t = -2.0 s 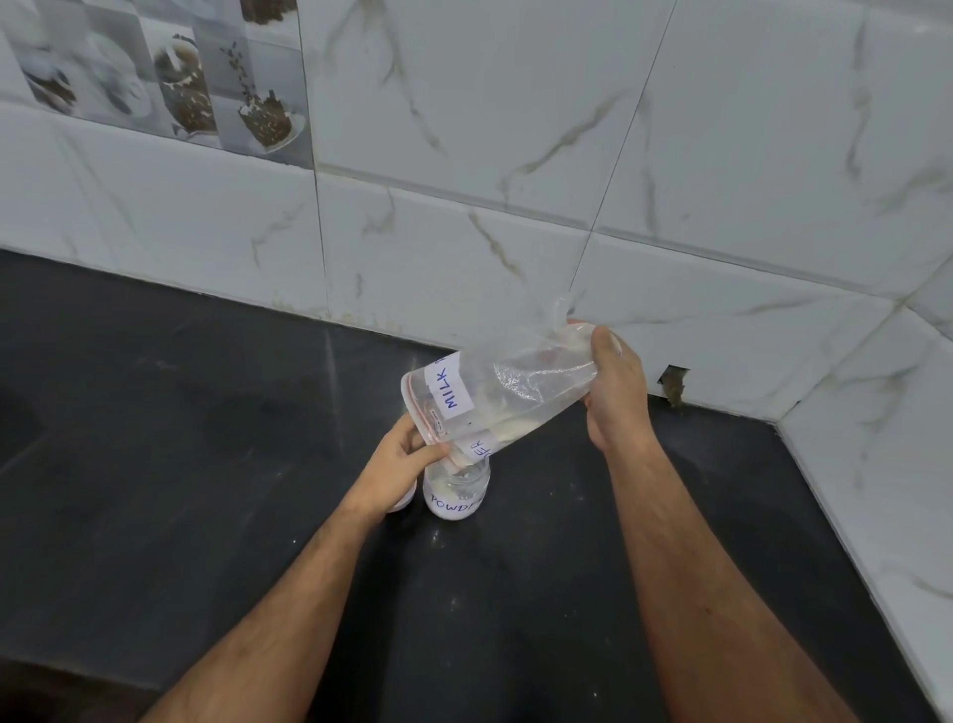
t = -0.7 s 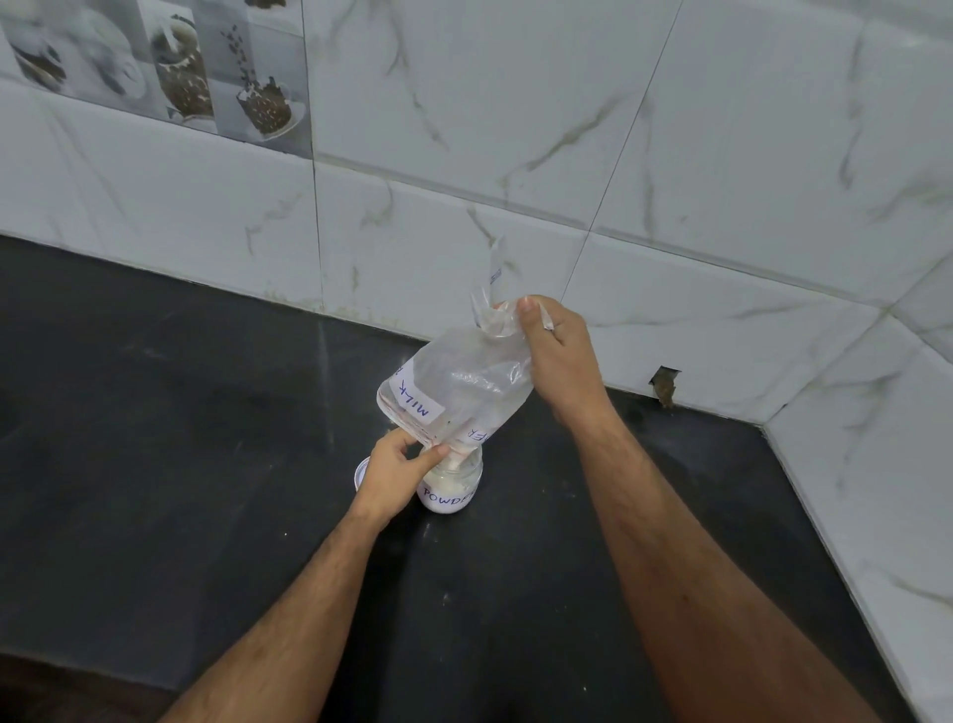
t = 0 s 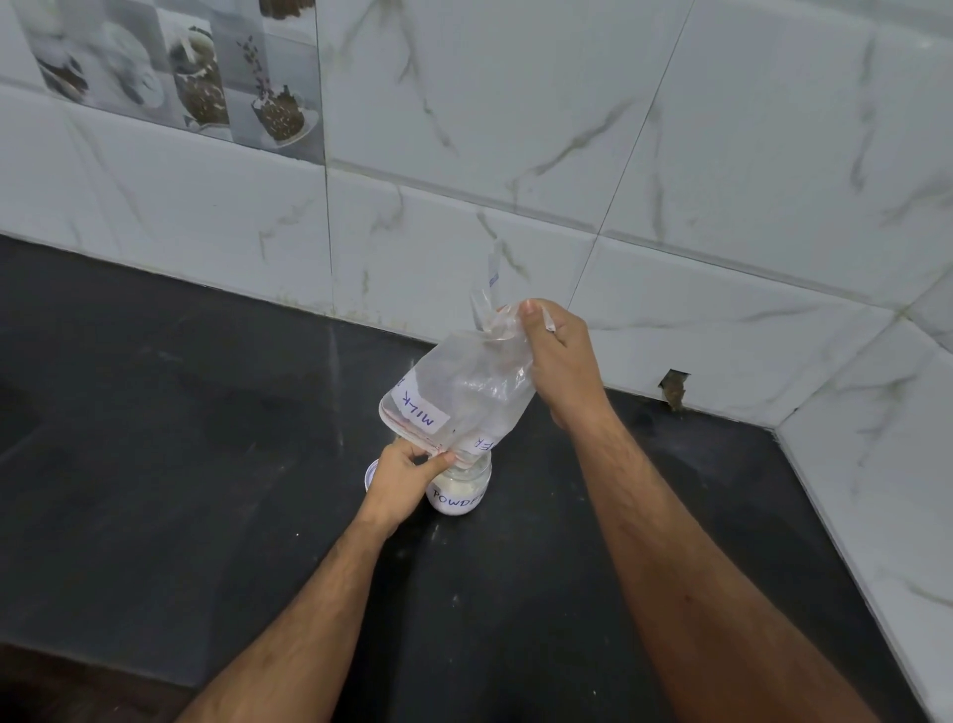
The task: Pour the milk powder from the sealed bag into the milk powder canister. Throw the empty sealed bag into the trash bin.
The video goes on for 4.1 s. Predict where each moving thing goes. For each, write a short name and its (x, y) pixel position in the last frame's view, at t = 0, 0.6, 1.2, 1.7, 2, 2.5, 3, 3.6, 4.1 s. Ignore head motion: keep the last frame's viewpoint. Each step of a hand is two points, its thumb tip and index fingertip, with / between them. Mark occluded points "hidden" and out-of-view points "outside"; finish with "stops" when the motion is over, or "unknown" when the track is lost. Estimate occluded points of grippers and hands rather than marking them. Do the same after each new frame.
clear milk powder zip bag: (463, 386) (467, 386) (502, 371) (556, 393) (573, 418) (607, 412) (654, 390) (631, 398) (653, 405)
left hand: (454, 452)/(459, 442) (451, 453)/(457, 445) (475, 436)/(476, 426) (527, 449)/(519, 431) (491, 411)/(492, 397) (535, 426)/(527, 401) (596, 318)/(594, 334) (577, 282)/(569, 307) (588, 365)/(592, 373)
right hand: (530, 298)/(501, 328) (547, 305)/(515, 329) (590, 305)/(572, 310) (585, 413)/(579, 401) (601, 447)/(603, 426) (667, 447)/(653, 430) (760, 372)/(695, 407) (714, 367)/(710, 380) (737, 359)/(730, 368)

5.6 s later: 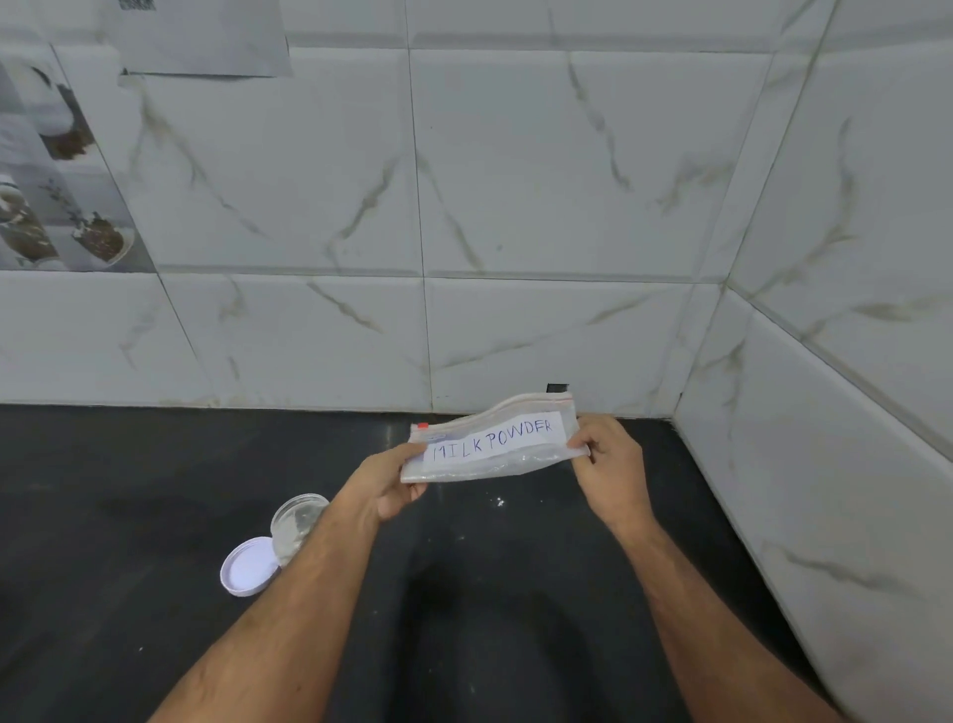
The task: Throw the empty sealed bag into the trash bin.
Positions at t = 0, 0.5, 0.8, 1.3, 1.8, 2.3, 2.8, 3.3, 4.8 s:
clear milk powder zip bag: (494, 441) (507, 477) (507, 501) (474, 613) outside outside outside outside outside
left hand: (427, 445)/(434, 448) (435, 469)/(446, 457) (436, 477)/(440, 483) (416, 555)/(413, 562) outside outside outside outside outside
right hand: (579, 456)/(571, 449) (570, 460)/(574, 459) (572, 492)/(573, 491) (568, 626)/(580, 639) outside outside outside outside outside

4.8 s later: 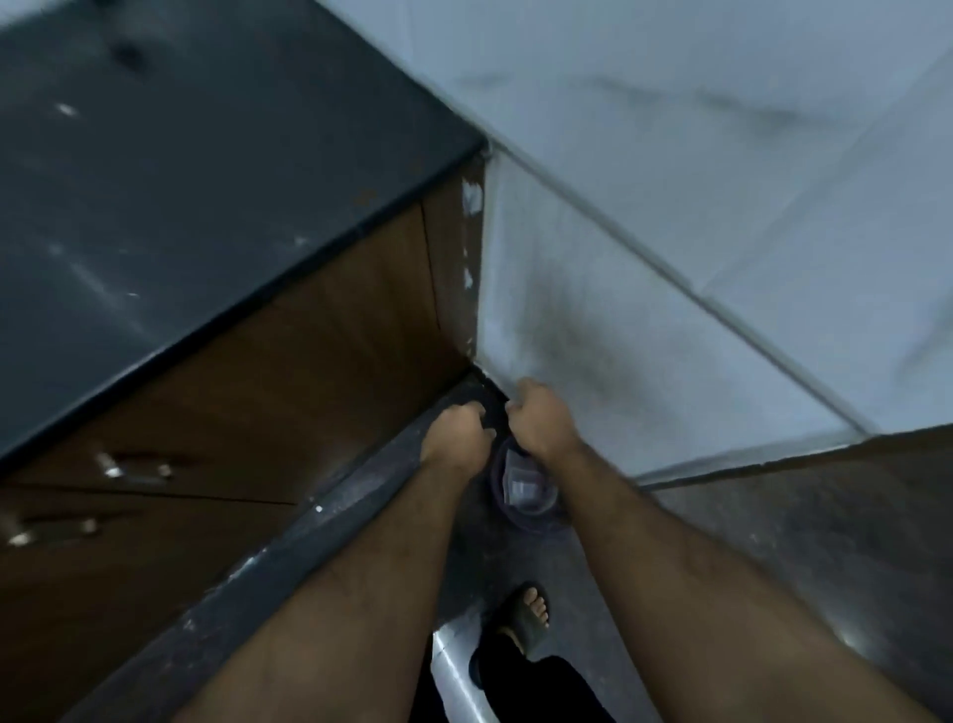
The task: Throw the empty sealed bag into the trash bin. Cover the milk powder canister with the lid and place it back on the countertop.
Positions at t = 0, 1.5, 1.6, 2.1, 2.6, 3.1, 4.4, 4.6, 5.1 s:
left hand: (491, 427)/(479, 408) outside outside outside outside outside outside outside outside
right hand: (510, 403)/(517, 390) outside outside outside outside outside outside outside outside

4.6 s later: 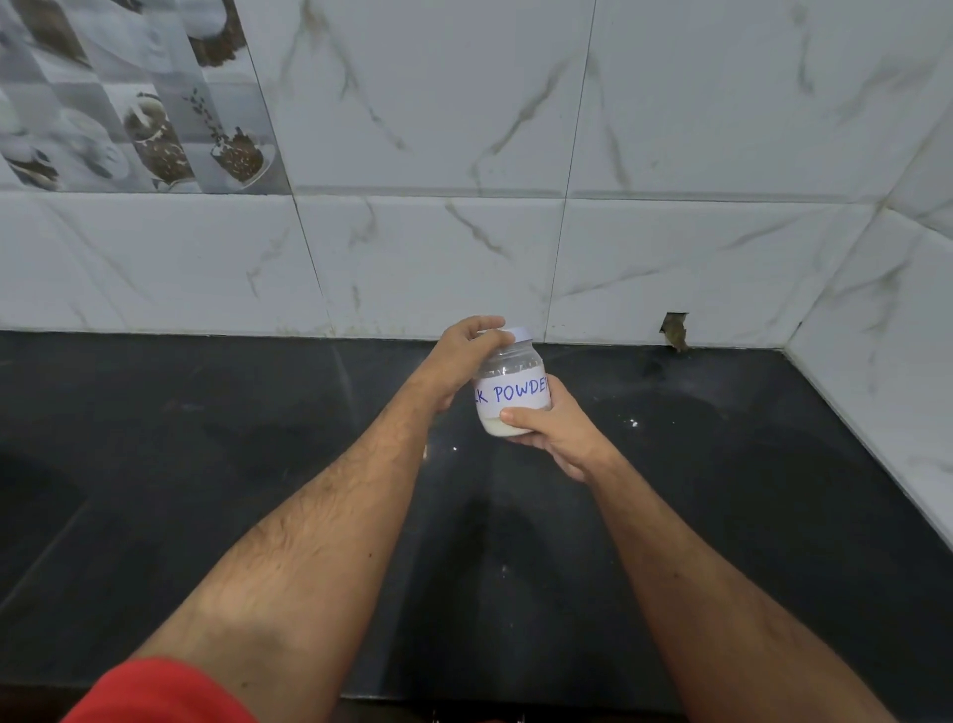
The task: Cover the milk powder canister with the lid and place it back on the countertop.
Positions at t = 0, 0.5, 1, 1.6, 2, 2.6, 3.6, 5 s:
clear labelled milk powder jar: (511, 389) (511, 391) (523, 390) (531, 389) (524, 395) (531, 384) (540, 421) (649, 435)
round white jar lid: (511, 335) (513, 343) (523, 349) (529, 345) (518, 339) (525, 342) (538, 375) (650, 403)
left hand: (511, 337)/(509, 327) (514, 347)/(506, 327) (530, 310)/(519, 357) (522, 333)/(525, 338) (547, 334)/(528, 341) (559, 314)/(518, 316) (515, 382)/(531, 398) (624, 431)/(628, 414)
right hand: (494, 424)/(507, 388) (496, 423)/(511, 386) (496, 420)/(537, 371) (504, 421)/(550, 373) (497, 421)/(535, 379) (500, 414)/(553, 366) (511, 446)/(559, 405) (672, 457)/(661, 405)

